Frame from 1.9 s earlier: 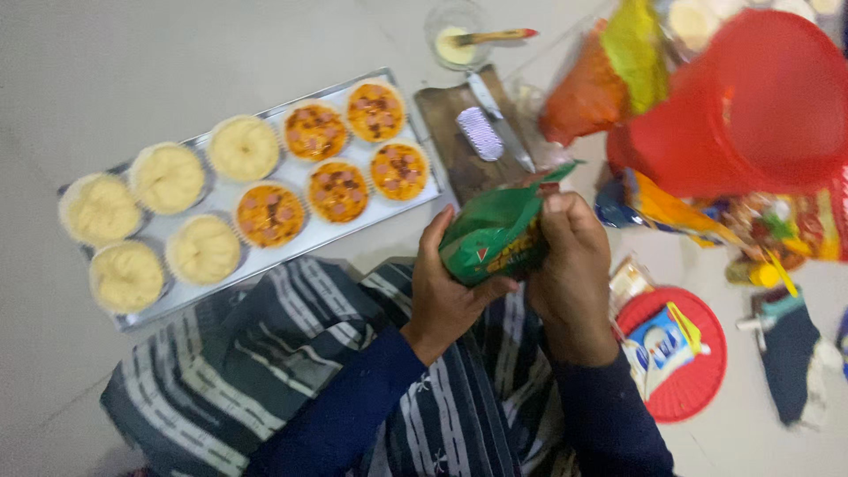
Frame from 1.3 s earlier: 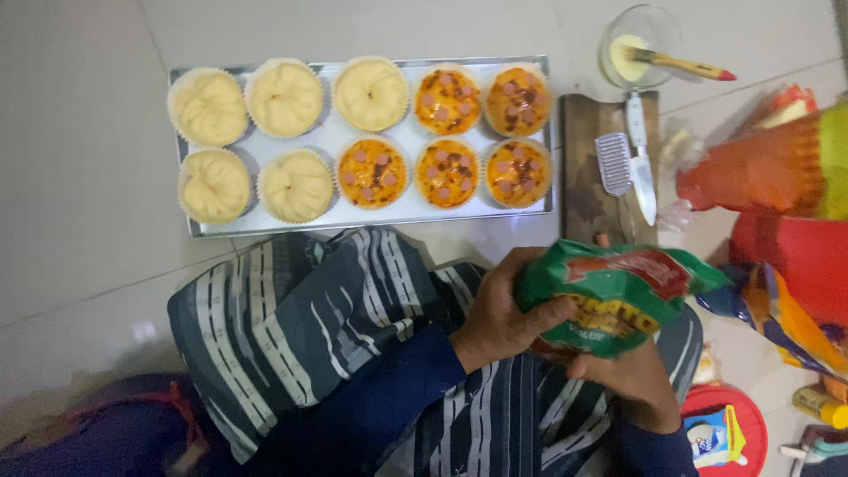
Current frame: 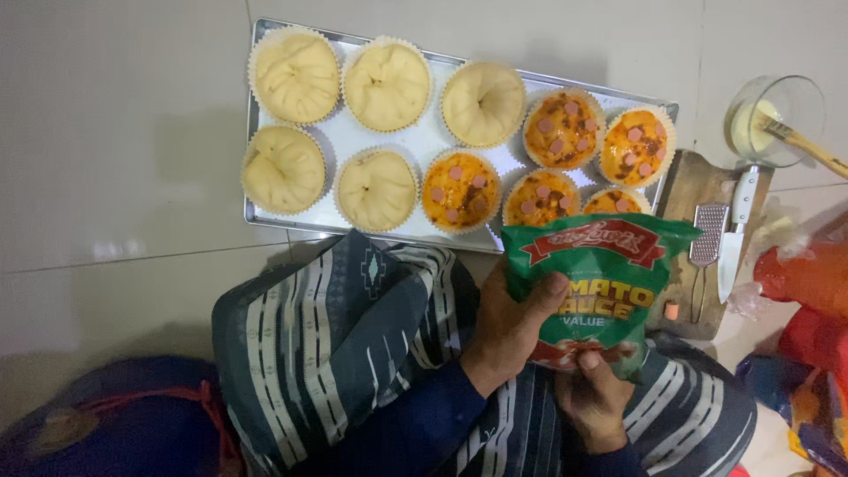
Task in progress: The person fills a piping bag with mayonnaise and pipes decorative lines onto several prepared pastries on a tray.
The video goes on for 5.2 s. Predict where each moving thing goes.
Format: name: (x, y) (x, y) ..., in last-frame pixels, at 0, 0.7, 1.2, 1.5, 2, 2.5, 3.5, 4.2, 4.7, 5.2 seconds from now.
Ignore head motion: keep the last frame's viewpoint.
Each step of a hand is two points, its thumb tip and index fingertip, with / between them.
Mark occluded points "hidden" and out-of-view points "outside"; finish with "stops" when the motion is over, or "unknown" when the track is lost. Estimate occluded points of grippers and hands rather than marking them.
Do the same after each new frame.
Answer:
green tomato sauce pouch: (588, 294) (553, 246) (537, 214) (536, 206) (528, 191) (531, 172) (542, 183) (556, 191) (542, 222) (567, 172)
left hand: (561, 280)/(562, 255) (520, 215)/(537, 193) (491, 171)/(494, 177) (502, 187)/(516, 169) (488, 177)/(503, 157) (487, 159)/(511, 144) (493, 171)/(521, 154) (509, 174)/(532, 157) (498, 195)/(515, 201) (526, 155)/(540, 136)
right hand: (587, 352)/(613, 298) (598, 299)/(605, 242) (602, 258)/(603, 245) (563, 231)/(581, 195) (563, 213)/(568, 175) (572, 189)/(580, 170) (585, 205)/(596, 188) (603, 214)/(607, 198) (584, 236)/(605, 232) (622, 197)/(624, 190)

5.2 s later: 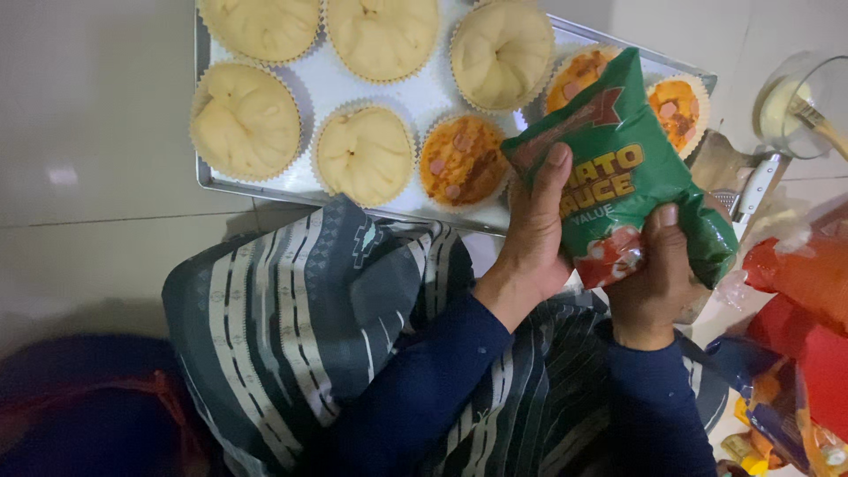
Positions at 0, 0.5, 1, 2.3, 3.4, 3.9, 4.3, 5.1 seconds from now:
green tomato sauce pouch: (610, 172) (588, 237) (624, 188) (588, 183) (582, 221) (691, 277) (716, 259) (652, 220)
left hand: (567, 149)/(582, 122) (538, 216)/(562, 191) (583, 162)/(606, 137) (535, 151)/(565, 150) (560, 192)/(558, 188) (701, 297)/(675, 254) (733, 269)/(734, 238) (616, 211)/(625, 193)
right hand: (671, 208)/(673, 199) (640, 268)/(656, 249) (680, 236)/(697, 225) (626, 217)/(643, 219) (653, 264)/(652, 239) (685, 305)/(670, 271) (697, 299)/(751, 272) (640, 254)/(713, 230)

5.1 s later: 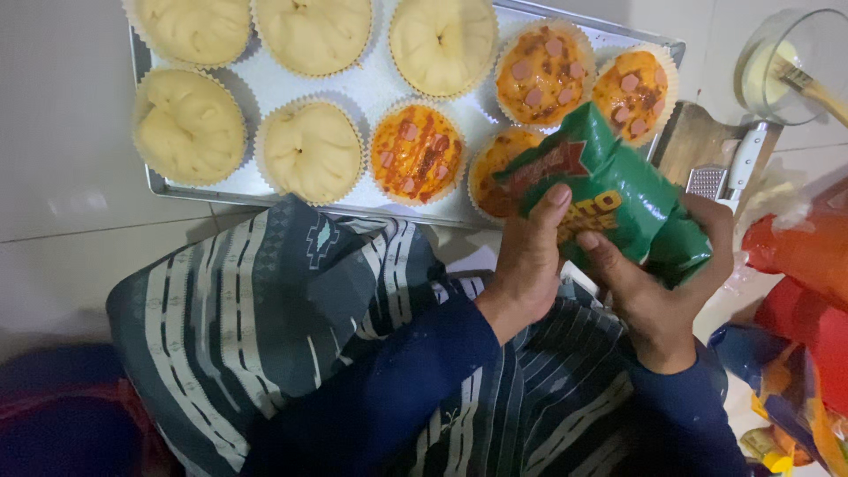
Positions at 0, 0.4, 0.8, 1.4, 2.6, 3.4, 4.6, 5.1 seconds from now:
green tomato sauce pouch: (604, 199) (629, 190) (617, 224) (660, 192) (653, 245) (613, 244) (589, 203) (677, 267)
left hand: (563, 191)/(579, 172) (588, 177)/(613, 162) (580, 219)/(599, 190) (625, 181)/(633, 158) (622, 233)/(636, 214) (576, 238)/(586, 206) (547, 196)/(561, 172) (680, 256)/(692, 229)
right hand: (591, 236)/(668, 205) (614, 229)/(700, 203) (607, 265)/(685, 241) (648, 231)/(733, 217) (648, 281)/(727, 269) (606, 288)/(685, 256) (584, 244)/(659, 214) (665, 320)/(738, 291)

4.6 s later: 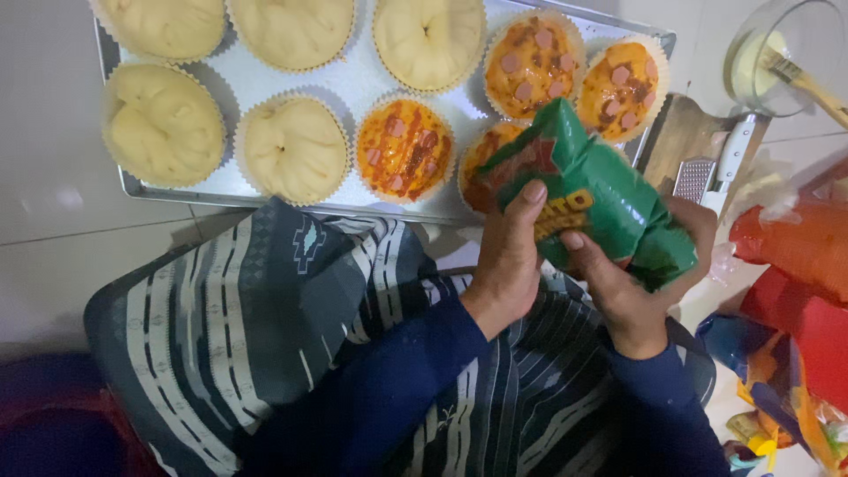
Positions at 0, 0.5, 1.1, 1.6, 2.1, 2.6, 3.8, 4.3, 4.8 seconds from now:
green tomato sauce pouch: (583, 196) (672, 262) (716, 254) (694, 215) (702, 234) (719, 210) (746, 212) (707, 269) (756, 221)
left hand: (540, 190)/(554, 164) (677, 252)/(689, 223) (703, 246)/(708, 216) (662, 201)/(662, 178) (672, 226)/(673, 198) (683, 199)/(687, 181) (715, 196)/(708, 166) (680, 252)/(688, 231) (734, 202)/(732, 189)
right hand: (578, 239)/(653, 208) (659, 315)/(732, 285) (701, 295)/(770, 271) (682, 252)/(757, 236) (692, 277)/(761, 256) (712, 250)/(785, 236) (731, 252)/(809, 246) (696, 302)/(764, 294) (740, 259)/(818, 260)

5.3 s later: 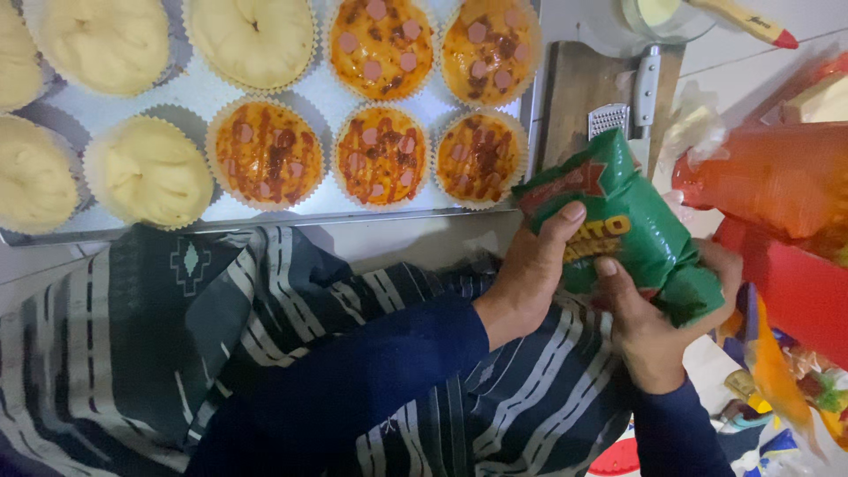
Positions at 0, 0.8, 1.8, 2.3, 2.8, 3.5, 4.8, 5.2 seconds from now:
green tomato sauce pouch: (613, 225) (639, 244) (418, 24) outside (439, 39) (461, 51) (493, 57) (491, 2)
left hand: (575, 208)/(590, 187) (635, 224)/(645, 193) (370, 18)/(393, 2) outside (381, 35)/(400, 5) (402, 47)/(424, 20) (445, 51)/(475, 49) outside
right hand: (612, 262)/(687, 250) (623, 293)/(700, 272) (422, 76)/(497, 13) (435, 30)/outside (450, 85)/(521, 47) (473, 98)/(544, 58) (492, 101)/(569, 71) (491, 43)/(558, 5)

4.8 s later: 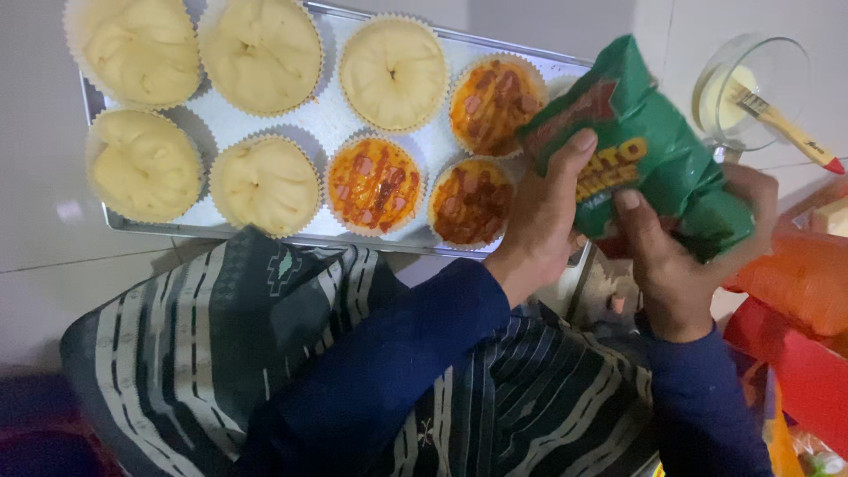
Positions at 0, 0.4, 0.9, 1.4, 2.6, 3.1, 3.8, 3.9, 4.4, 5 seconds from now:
green tomato sauce pouch: (631, 151) (660, 118) (650, 153) (651, 153) (684, 175) (718, 129) (721, 144) (730, 132) (689, 202) (729, 152)
left hand: (585, 137)/(599, 133) (617, 91)/(619, 75) (607, 137)/(604, 108) (612, 137)/(615, 160) (651, 156)/(641, 137) (678, 99)/(683, 84) (681, 122)/(675, 111) (694, 104)/(700, 99) (658, 184)/(660, 171) (691, 126)/(695, 139)
right hand: (630, 191)/(709, 183) (654, 152)/(734, 142) (652, 199)/(724, 186) (655, 200)/(723, 193) (681, 220)/(754, 209) (716, 165)/(793, 160) (720, 188)/(798, 184) (730, 172)/(812, 165) (691, 242)/(753, 250) (729, 190)/(797, 194)

